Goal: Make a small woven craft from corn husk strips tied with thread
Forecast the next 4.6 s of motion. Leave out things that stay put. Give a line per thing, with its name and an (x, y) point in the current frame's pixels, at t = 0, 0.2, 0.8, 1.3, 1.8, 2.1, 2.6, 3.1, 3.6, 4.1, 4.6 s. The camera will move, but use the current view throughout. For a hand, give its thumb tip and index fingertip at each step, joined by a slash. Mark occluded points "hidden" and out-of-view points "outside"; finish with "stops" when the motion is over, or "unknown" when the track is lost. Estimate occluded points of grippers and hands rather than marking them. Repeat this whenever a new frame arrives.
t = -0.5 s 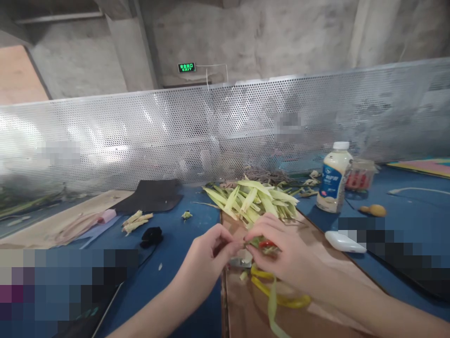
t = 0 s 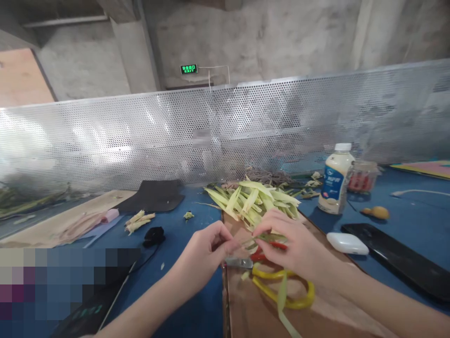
woven corn husk strip craft: (255, 241) (252, 240) (238, 244) (234, 247) (235, 250) (235, 250) (239, 247) (240, 252) (239, 251) (238, 258) (243, 255)
left hand: (235, 241)/(230, 250) (241, 243)/(241, 245) (236, 229)/(235, 238) (229, 227)/(228, 238) (233, 229)/(231, 241) (234, 231)/(234, 240) (249, 254)/(236, 253) (245, 245)/(239, 254) (244, 241)/(254, 259) (248, 250)/(252, 262) (248, 245)/(253, 264)
right hand: (264, 240)/(258, 241) (262, 242)/(251, 239) (253, 254)/(256, 260) (254, 268)/(266, 293) (257, 260)/(250, 258) (253, 250)/(255, 257) (261, 248)/(258, 257) (262, 247)/(258, 254) (260, 246)/(256, 247) unknown

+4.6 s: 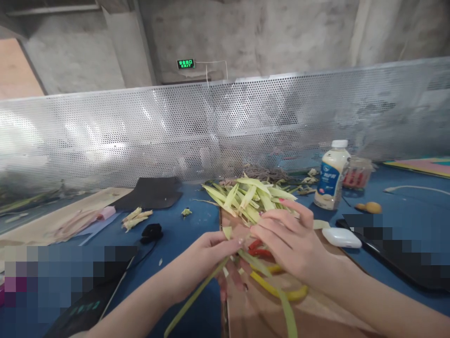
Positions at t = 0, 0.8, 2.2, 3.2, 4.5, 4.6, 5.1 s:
woven corn husk strip craft: (240, 250) (246, 232) (239, 250) (238, 243) (240, 247) (239, 244) (239, 249)
left hand: (245, 240)/(250, 259) (237, 235)/(232, 243) (241, 238)/(239, 251) (236, 233)/(233, 247) (238, 232)/(233, 248) (237, 232)/(233, 248) (236, 236)/(233, 250)
right hand: (268, 236)/(255, 238) (264, 237)/(255, 236) (257, 263)/(250, 262) (250, 259)/(243, 264) (256, 261)/(250, 270) stops

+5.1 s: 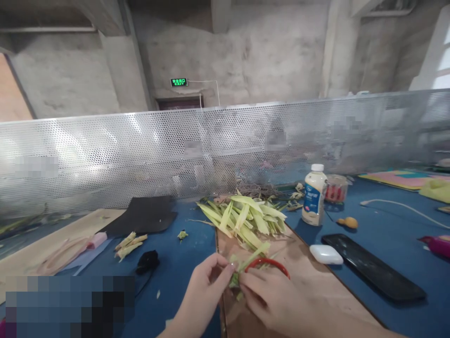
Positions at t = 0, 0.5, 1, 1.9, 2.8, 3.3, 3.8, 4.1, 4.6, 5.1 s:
left hand: (233, 264)/(231, 278) (233, 263)/(231, 276) (232, 262)/(230, 276) (229, 261)/(227, 274) (233, 266)/(230, 281) (235, 268)/(232, 280) (230, 262)/(228, 277) (229, 260)/(227, 275) (224, 259)/(224, 273) (227, 265)/(228, 271)

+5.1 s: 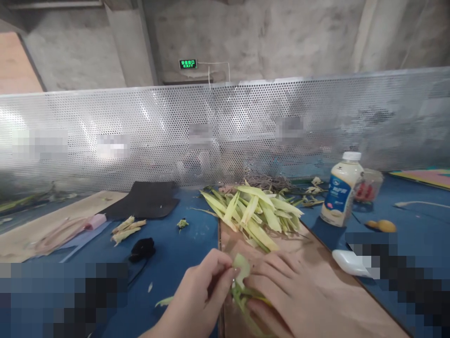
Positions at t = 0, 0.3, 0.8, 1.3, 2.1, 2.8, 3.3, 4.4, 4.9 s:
woven corn husk strip craft: (239, 283) (242, 283) (244, 290) (245, 290) (244, 281) (230, 260) (232, 266) (242, 280) (231, 263)
left hand: (231, 270)/(231, 276) (229, 284)/(232, 283) (238, 300)/(243, 304) (235, 299)/(242, 298) (236, 288)/(240, 284) (225, 269)/(225, 268) (225, 275)/(224, 286) (233, 289)/(231, 303) (227, 273)/(219, 291)
right hand: (257, 287)/(256, 294) (268, 286)/(257, 296) (265, 290)/(259, 306) (266, 288)/(268, 315) (260, 294)/(259, 292) (298, 243)/(310, 227) (304, 231)/(319, 225) unknown

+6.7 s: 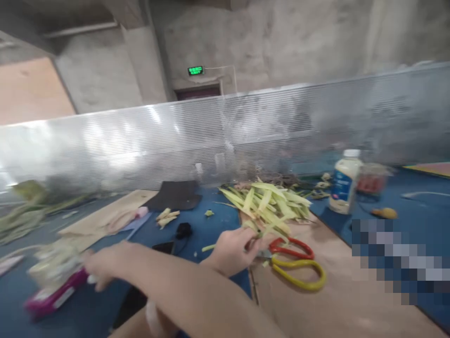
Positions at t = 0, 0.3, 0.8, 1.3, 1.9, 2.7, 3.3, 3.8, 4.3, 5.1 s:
woven corn husk strip craft: (259, 234) (254, 237) (250, 232) (250, 231) (250, 230) (250, 233) (249, 231) (254, 237) (256, 236) (263, 227)
white earbuds case: (92, 278) (90, 274) (98, 271) hidden hidden hidden hidden hidden hidden (128, 265)
left hand: (254, 243)/(252, 247) (253, 243)/(250, 247) (247, 236)/(246, 241) (249, 230)/(248, 228) (249, 229)/(248, 232) (247, 228)/(245, 236) (246, 227)/(243, 236) (252, 232)/(250, 236) unknown
right hand: (82, 291)/(85, 264) (88, 290)/(89, 239) (102, 269)/(93, 238) (241, 244)/(233, 226) (263, 236)/(257, 228) (263, 246)/(266, 254) (265, 248)/(268, 254) (264, 242)/(259, 240) (267, 236)/(264, 243) (265, 227)/(271, 233)

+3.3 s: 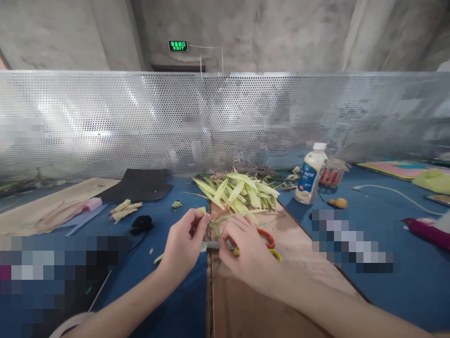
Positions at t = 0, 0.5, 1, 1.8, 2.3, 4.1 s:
woven corn husk strip craft: (211, 224) (215, 230) (218, 229) (224, 220) (225, 220) (219, 220)
right hand: (226, 242)/(227, 249) (226, 235)/(221, 234) (229, 229)/(226, 237) (226, 220)/(233, 226) (224, 228)/(232, 233) (225, 245)/(222, 232)

